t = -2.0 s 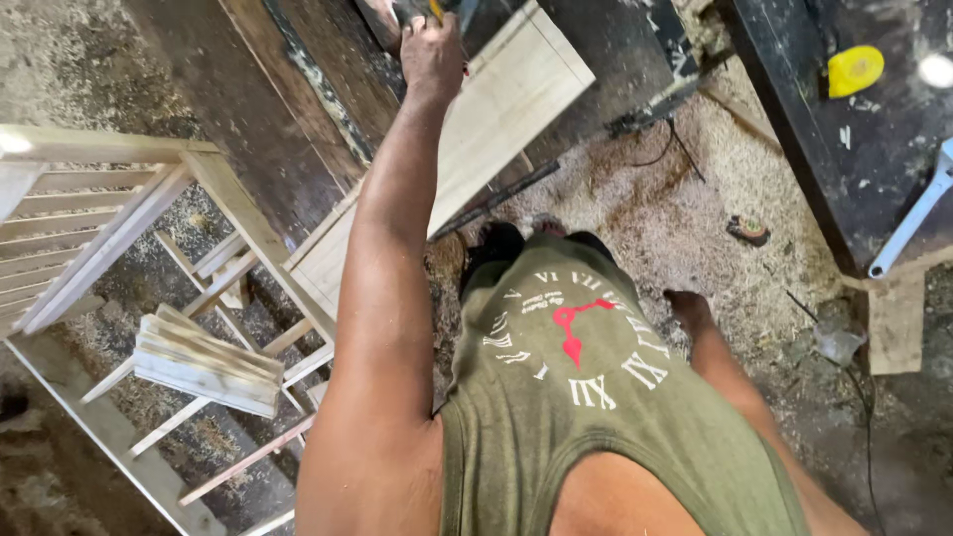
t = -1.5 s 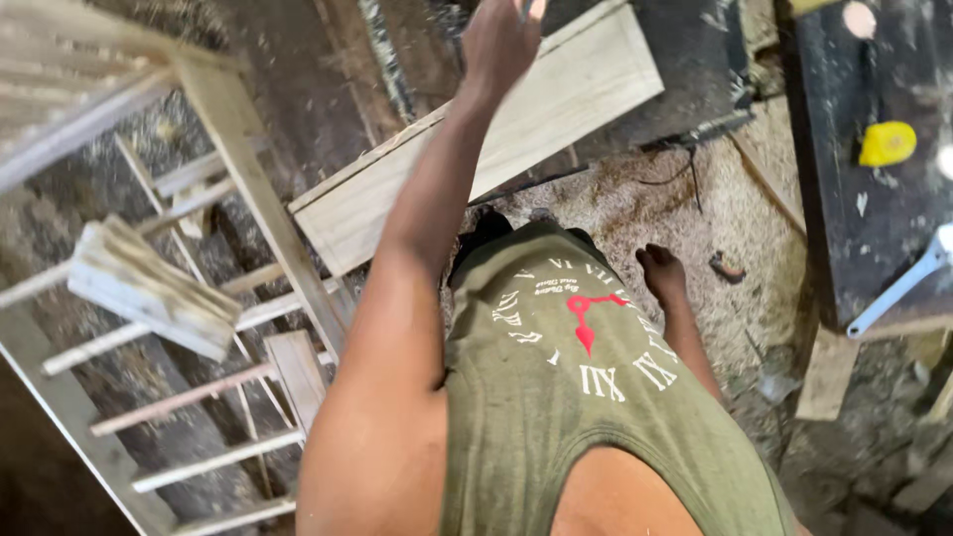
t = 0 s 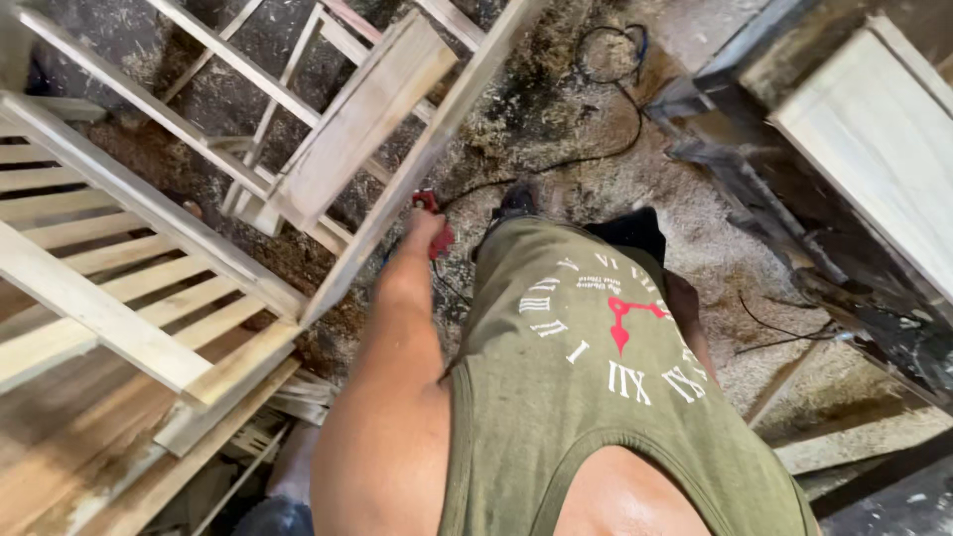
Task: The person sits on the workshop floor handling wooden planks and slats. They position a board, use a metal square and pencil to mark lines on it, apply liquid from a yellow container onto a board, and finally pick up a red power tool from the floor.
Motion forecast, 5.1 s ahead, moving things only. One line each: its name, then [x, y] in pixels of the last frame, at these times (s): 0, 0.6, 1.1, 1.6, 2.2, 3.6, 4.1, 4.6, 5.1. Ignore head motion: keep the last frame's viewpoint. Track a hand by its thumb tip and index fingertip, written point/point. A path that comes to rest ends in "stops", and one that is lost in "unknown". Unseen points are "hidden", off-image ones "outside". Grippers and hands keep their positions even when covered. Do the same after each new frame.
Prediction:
stack of short pale planks: outside outside outside outside [530, 8] outside stops
left hand: [451, 208]/[434, 210] [498, 121]/[486, 128] outside [444, 20]/[428, 49] [459, 102]/[467, 118] [927, 30]/[911, 16] [480, 107]/[468, 115] outside outside
right hand: [654, 270]/[665, 254] [670, 160]/[670, 164] [588, 216]/[592, 229] [575, 149]/[584, 155] [531, 79]/[501, 108] [754, 175]/[730, 159] [704, 89]/[707, 82] outside outside

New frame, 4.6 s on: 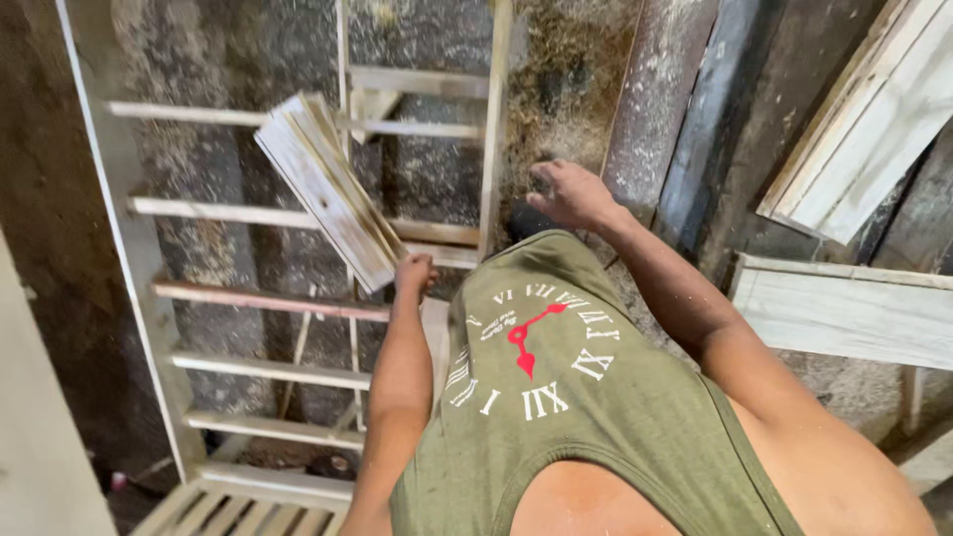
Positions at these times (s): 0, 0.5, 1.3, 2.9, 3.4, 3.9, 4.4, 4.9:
left hand: [433, 247]/[435, 251] outside outside unknown
right hand: [531, 202]/[535, 170] [610, 74]/[616, 61] outside outside outside outside outside outside

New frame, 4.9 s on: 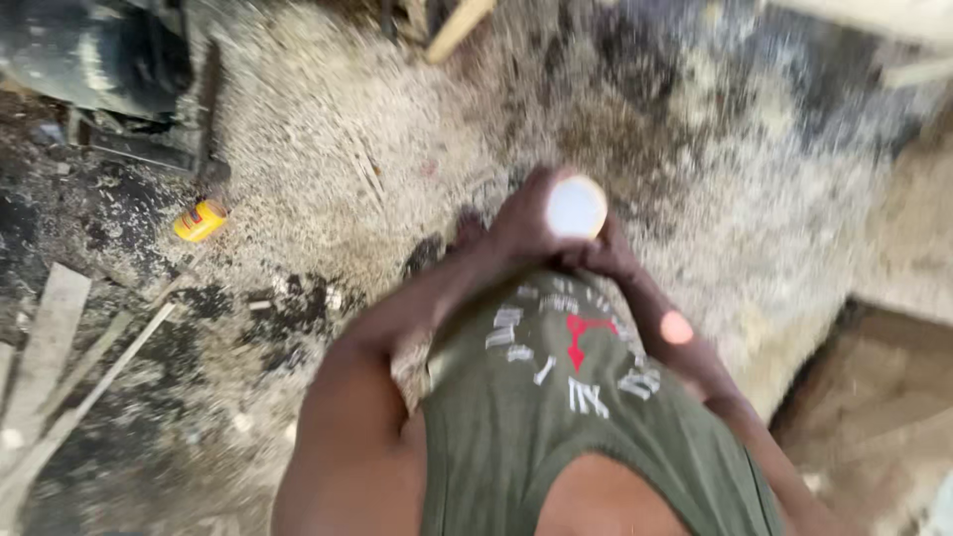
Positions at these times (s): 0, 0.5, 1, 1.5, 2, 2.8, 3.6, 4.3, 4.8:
yellow glue container: [575, 208] [625, 31] outside outside outside outside outside outside outside
clear round plastic lid: [575, 208] [625, 27] outside outside hidden hidden outside outside outside
left hand: [593, 251]/[573, 168] outside outside outside outside outside outside outside outside
right hand: [572, 242]/[573, 188] [610, 80]/[608, 23] outside outside outside outside outside outside outside

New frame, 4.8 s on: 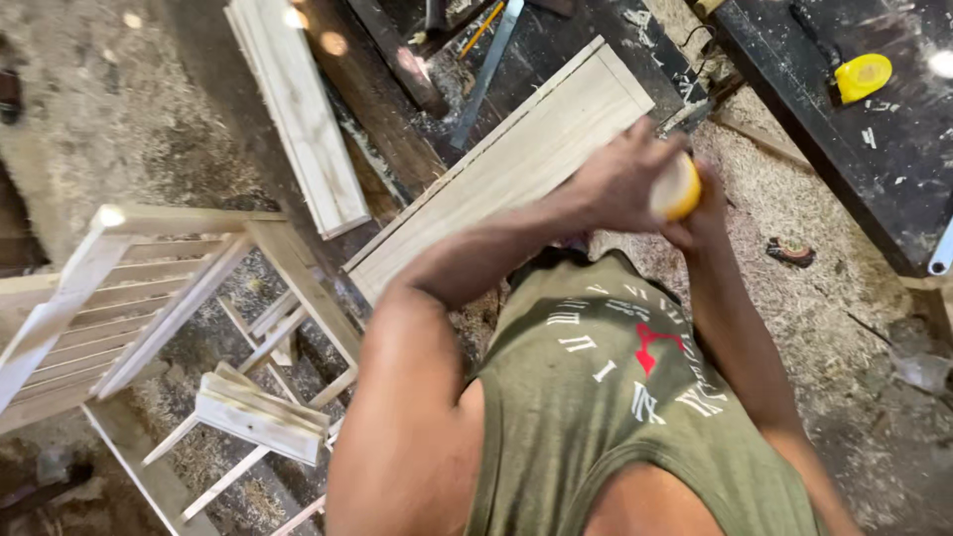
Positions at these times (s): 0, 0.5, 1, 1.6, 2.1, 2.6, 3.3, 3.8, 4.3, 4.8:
yellow glue container: [675, 188] [525, 48] [535, 64] stops
clear round plastic lid: [669, 188] [521, 31] [499, 48] [475, 67] [470, 97] stops
left hand: [670, 234]/[687, 141] [530, 69]/outside [553, 4]/outside [513, 89]/[445, 39] [509, 108]/[446, 76] [515, 154]/[480, 125] [629, 340]/[620, 334] [676, 355]/[661, 346] [652, 414]/[639, 396] [686, 386]/[673, 371]
right hand: [704, 160]/[659, 146] [583, 135]/[625, 70] [603, 166]/[643, 106] [608, 166]/[648, 116] [603, 175]/[642, 126] [662, 318]/[684, 305] [777, 502]/[766, 499] [552, 505]/[548, 509] [577, 506]/[574, 500] [606, 510]/[608, 505]

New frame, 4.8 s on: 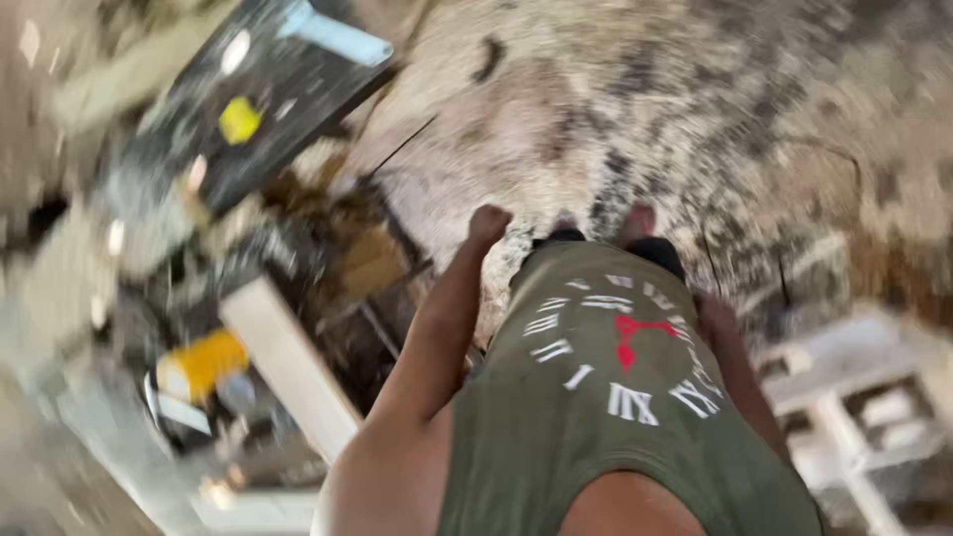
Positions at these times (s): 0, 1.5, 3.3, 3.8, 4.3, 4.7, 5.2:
thin wooden strip: hidden hidden hidden [865, 324] [871, 294] [895, 275] [892, 272]
left hand: [522, 206]/[512, 213] [543, 223]/[529, 224] [872, 272]/[873, 286] [900, 281]/[914, 295] [886, 279]/[886, 268] [874, 293]/[866, 282] [840, 300]/[850, 290]
right hand: [686, 287]/[686, 280] [689, 349]/[681, 346] [671, 308]/[657, 319] [805, 351]/[837, 386] [836, 324]/[821, 328] [844, 319]/[820, 314] [850, 313]/[826, 311]

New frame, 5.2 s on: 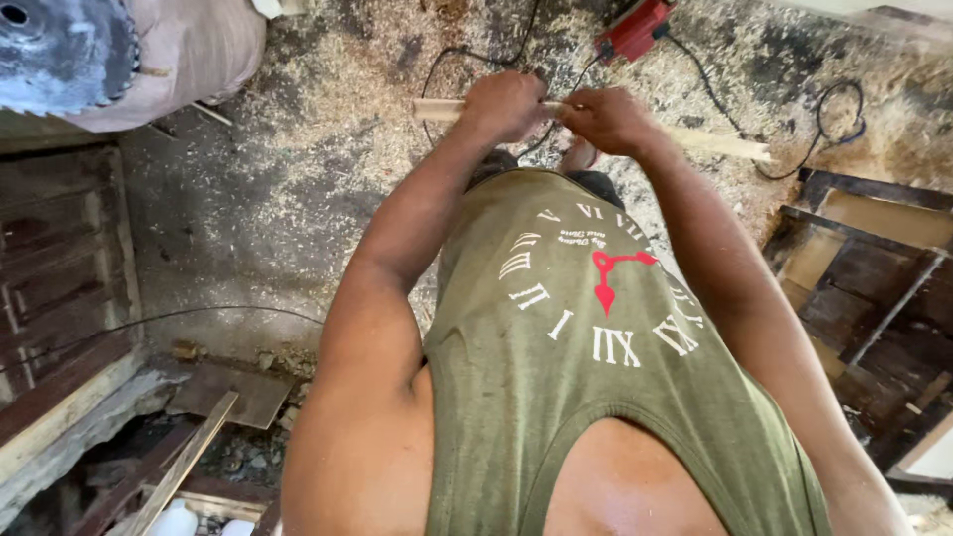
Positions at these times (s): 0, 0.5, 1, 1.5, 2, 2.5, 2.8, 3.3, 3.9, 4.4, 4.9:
thin wooden strip: [499, 110] [492, 72] [553, 93] [631, 192] [681, 201] [670, 174] [687, 157] [672, 189] [626, 308] [647, 403] [661, 422]
red electric planer: [636, 28] [636, 28] [636, 28] [636, 28] [636, 28] [636, 28] [637, 33] [642, 45] [712, 102] [815, 319] [760, 476]
left hand: [548, 113]/[531, 108] [506, 66]/[509, 45] [554, 72]/[559, 70] [651, 163]/[633, 151] [634, 87]/[612, 101] [648, 61]/[632, 15] [650, 37]/[626, 22] [653, 50]/[647, 28] [723, 109]/[736, 111] [836, 324]/[860, 325] [772, 470]/[782, 485]
right hand: [561, 115]/[567, 115] [651, 160]/[663, 151] [569, 153]/[559, 164] [652, 213]/[639, 229] [691, 245]/[688, 234] [667, 200]/[662, 195] [682, 178]/[675, 173] [663, 201]/[652, 199] [615, 299]/[614, 292] [639, 386]/[638, 378] [670, 406]/[674, 400]

